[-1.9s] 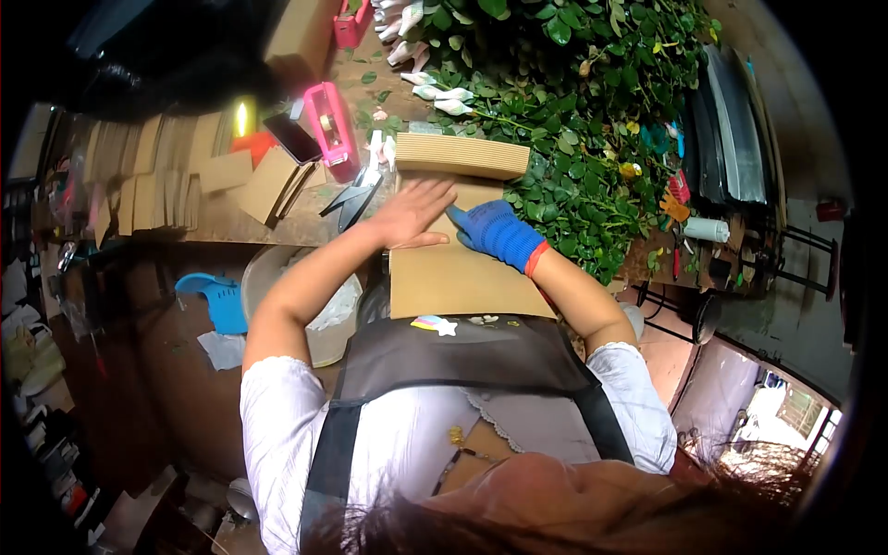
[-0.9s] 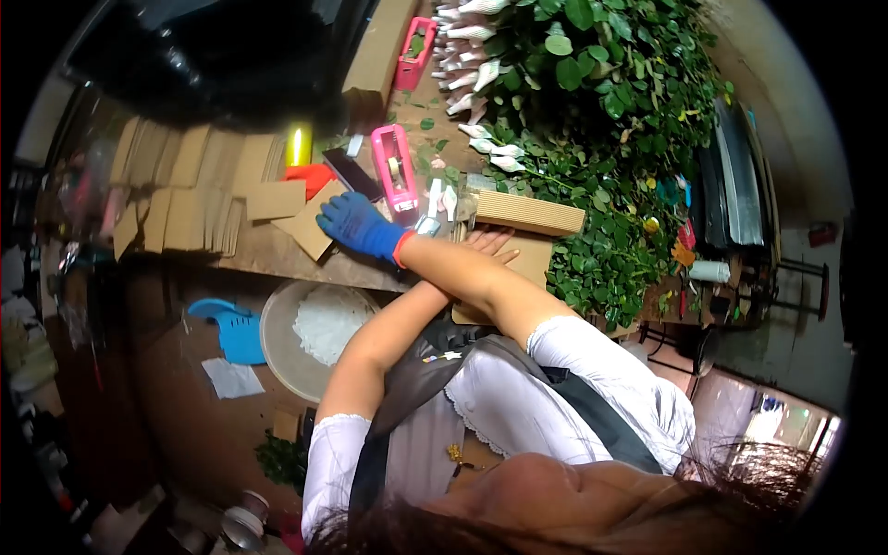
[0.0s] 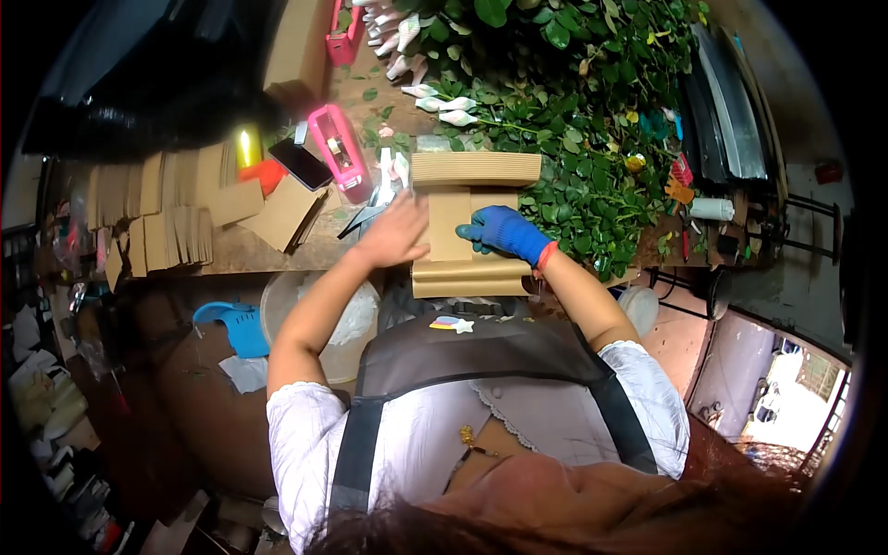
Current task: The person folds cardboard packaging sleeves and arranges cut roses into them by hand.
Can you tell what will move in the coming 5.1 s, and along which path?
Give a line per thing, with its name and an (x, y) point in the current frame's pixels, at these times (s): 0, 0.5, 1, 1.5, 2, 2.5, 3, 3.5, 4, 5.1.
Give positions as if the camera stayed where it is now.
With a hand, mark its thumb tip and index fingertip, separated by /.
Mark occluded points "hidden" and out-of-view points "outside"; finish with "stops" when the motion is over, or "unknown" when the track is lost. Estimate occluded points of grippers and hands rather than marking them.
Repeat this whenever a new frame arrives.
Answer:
long-stemmed rose: hidden (566, 131) (578, 114) (594, 117) (552, 118) (565, 241) stops
long-stemmed rose: hidden hidden hidden hidden hidden hidden (547, 159) (619, 147) (596, 172) (575, 156)
white bud net: hidden hidden hidden (441, 144) (390, 103) (448, 247) (462, 247) stops
left hand: (423, 241)/(427, 210) (441, 238)/(444, 230) (443, 237)/(445, 229) (439, 238)/(442, 231) (443, 238)/(448, 231) (454, 256)/(447, 196) (450, 258)/(450, 233) (448, 261)/(452, 242) (447, 261)/(450, 242) (435, 258)/(445, 245)
right hand: (459, 232)/(480, 243) (491, 203)/(489, 205) (590, 120)/(596, 110) (599, 136)/(608, 120) (555, 124)/(557, 102) (567, 241)/(558, 234) (558, 167)/(560, 150) (636, 167)/(631, 157) (624, 192)/(621, 178) outside

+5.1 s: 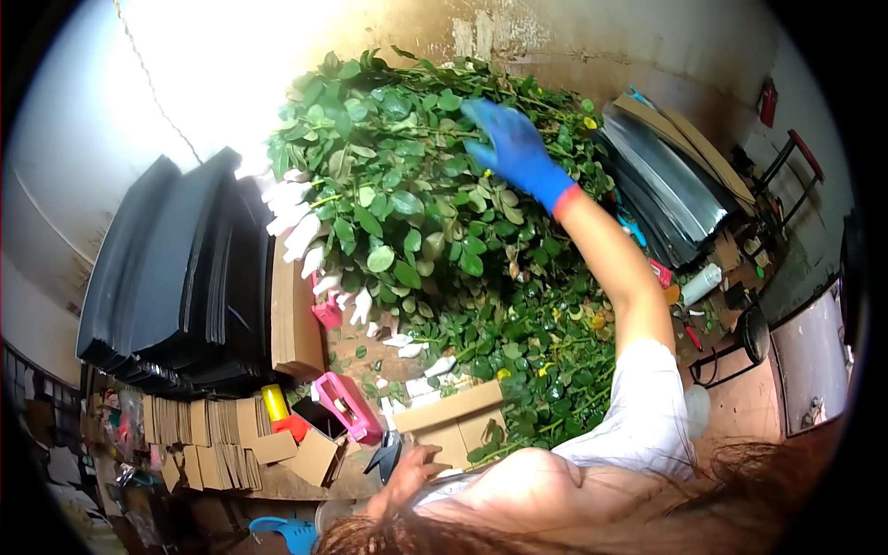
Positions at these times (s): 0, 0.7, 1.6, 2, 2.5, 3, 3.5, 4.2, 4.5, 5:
bunch of leafy roses: (444, 125) (405, 100) (481, 262) (491, 317) (496, 347) (504, 352) stops
long-stemmed rose: hidden hidden hidden hidden hidden (521, 310) (549, 395) (548, 431) stops
long-stemmed rose: hidden hidden hidden hidden hidden hidden hidden hidden (528, 327) (551, 380)
white bud net: hidden hidden hidden hidden hidden hidden (417, 439) (448, 466) stops
left hand: (441, 479)/(447, 468) (434, 452)/(443, 443) (446, 478)/(448, 467) (447, 482)/(445, 467) (448, 481)/(445, 466) (448, 478)/(447, 466) (446, 479)/(445, 466) (449, 477)/(449, 459) (445, 467)/(447, 458) (443, 463)/(439, 447)
right hand: (471, 143)/(466, 104) (408, 96)/(403, 88) (511, 261)/(486, 251) (498, 308)/(481, 300) (517, 347)/(506, 334) (506, 315)/(501, 301) (594, 364)/(585, 350) (541, 364)/(537, 357) (529, 324)/(525, 315) (579, 376)/(569, 366)

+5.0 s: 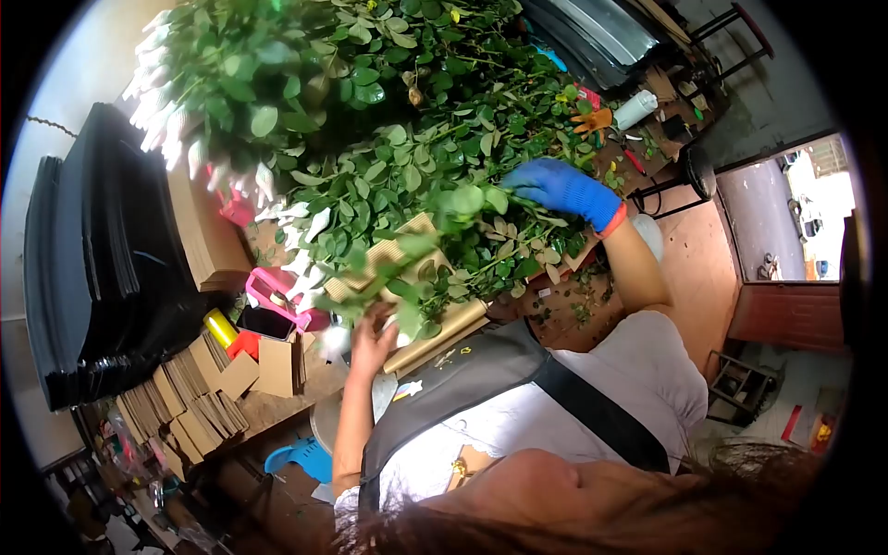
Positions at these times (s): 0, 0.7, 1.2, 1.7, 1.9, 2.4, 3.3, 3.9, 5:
long-stemmed rose: (486, 201) (486, 252) stops
long-stemmed rose: hidden (442, 159) (429, 108) (414, 173) hidden hidden hidden hidden hidden
long-stemmed rose: hidden hidden hidden (416, 188) (418, 179) (377, 151) (408, 108) (418, 130) (490, 234)
white bud net: hidden hidden hidden hidden hidden hidden (164, 77) hidden (389, 304)
white bud net: (334, 340) (393, 311) stops
left hand: (397, 323)/(387, 307) (399, 320)/(389, 300) (397, 320)/(388, 299) (394, 314)/(387, 300) (394, 314)/(388, 303) (394, 313)/(387, 306) (395, 314)/(389, 306) (395, 313)/(388, 305) (393, 310)/(375, 291)
right hand: (517, 193)/(502, 184) (452, 165)/(440, 157) (449, 108)/(431, 88) (423, 136)/(411, 118) (425, 182)/(405, 168) (386, 143)/(343, 129) (414, 115)/(393, 96) (429, 125)/(402, 106) (510, 239)/(490, 222)

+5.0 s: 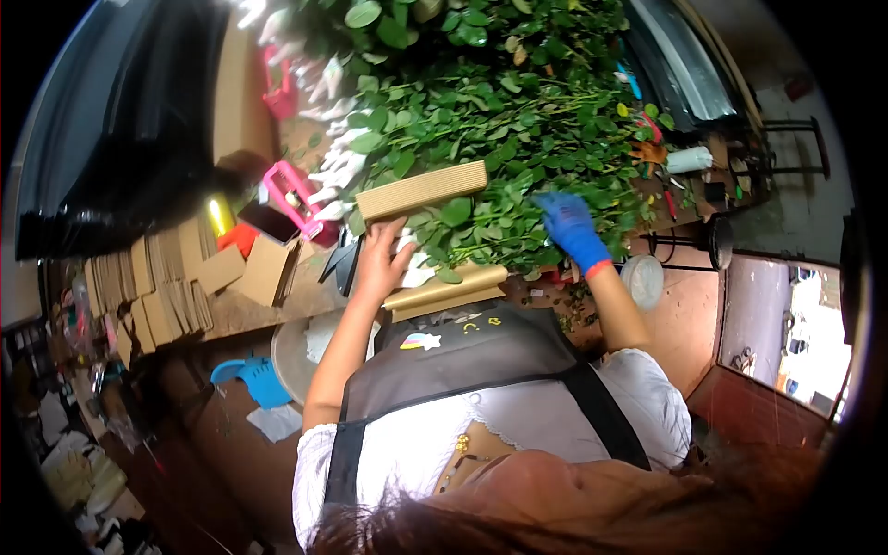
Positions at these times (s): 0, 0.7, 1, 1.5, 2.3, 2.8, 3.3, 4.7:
long-stemmed rose: (527, 211) (514, 206) (514, 206) (514, 206) (514, 206) (508, 204) (505, 207) (486, 210)
long-stemmed rose: (493, 111) (487, 92) (524, 183) (518, 200) (518, 187) stops
white bud net: hidden (335, 132) (381, 235) (407, 224) (350, 237) hidden hidden hidden
white bud net: (407, 241) (402, 234) (402, 234) (402, 234) (402, 234) (394, 228) (346, 237) hidden
white bud net: (416, 272) (416, 272) (416, 272) (416, 272) (416, 272) (416, 272) (416, 272) (374, 286)
left hand: (413, 247)/(402, 222) (413, 247)/(400, 221) (411, 246)/(400, 219) (412, 247)/(401, 221) (345, 253)/(347, 248) (375, 234)/(379, 245) (330, 248)/(339, 255) (384, 283)/(369, 285)
right hand: (545, 222)/(532, 200) (496, 103)/(490, 86) (546, 182)/(531, 162) (431, 226)/(437, 209) (422, 223)/(434, 215) (419, 224)/(434, 217) (419, 231)/(436, 217) (429, 265)/(429, 248)

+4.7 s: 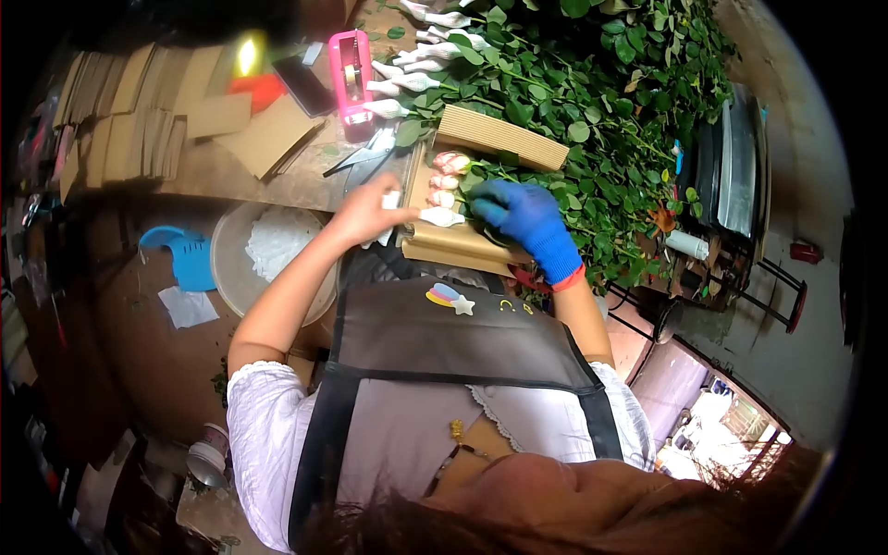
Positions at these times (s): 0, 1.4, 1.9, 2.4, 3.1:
long-stemmed rose: (555, 194) (550, 205) (569, 214) (560, 212) (553, 208)
long-stemmed rose: (561, 185) (584, 201) (591, 212) (578, 211) (557, 197)
left hand: (412, 209)/(392, 203) (467, 188)/(465, 152) (510, 207)/(518, 178) (507, 200)/(508, 177) (383, 188)/(379, 167)
right hand: (474, 214)/(477, 197) (519, 193)/(516, 174) (531, 202)/(532, 178) (511, 214)/(519, 184) (488, 176)/(492, 167)

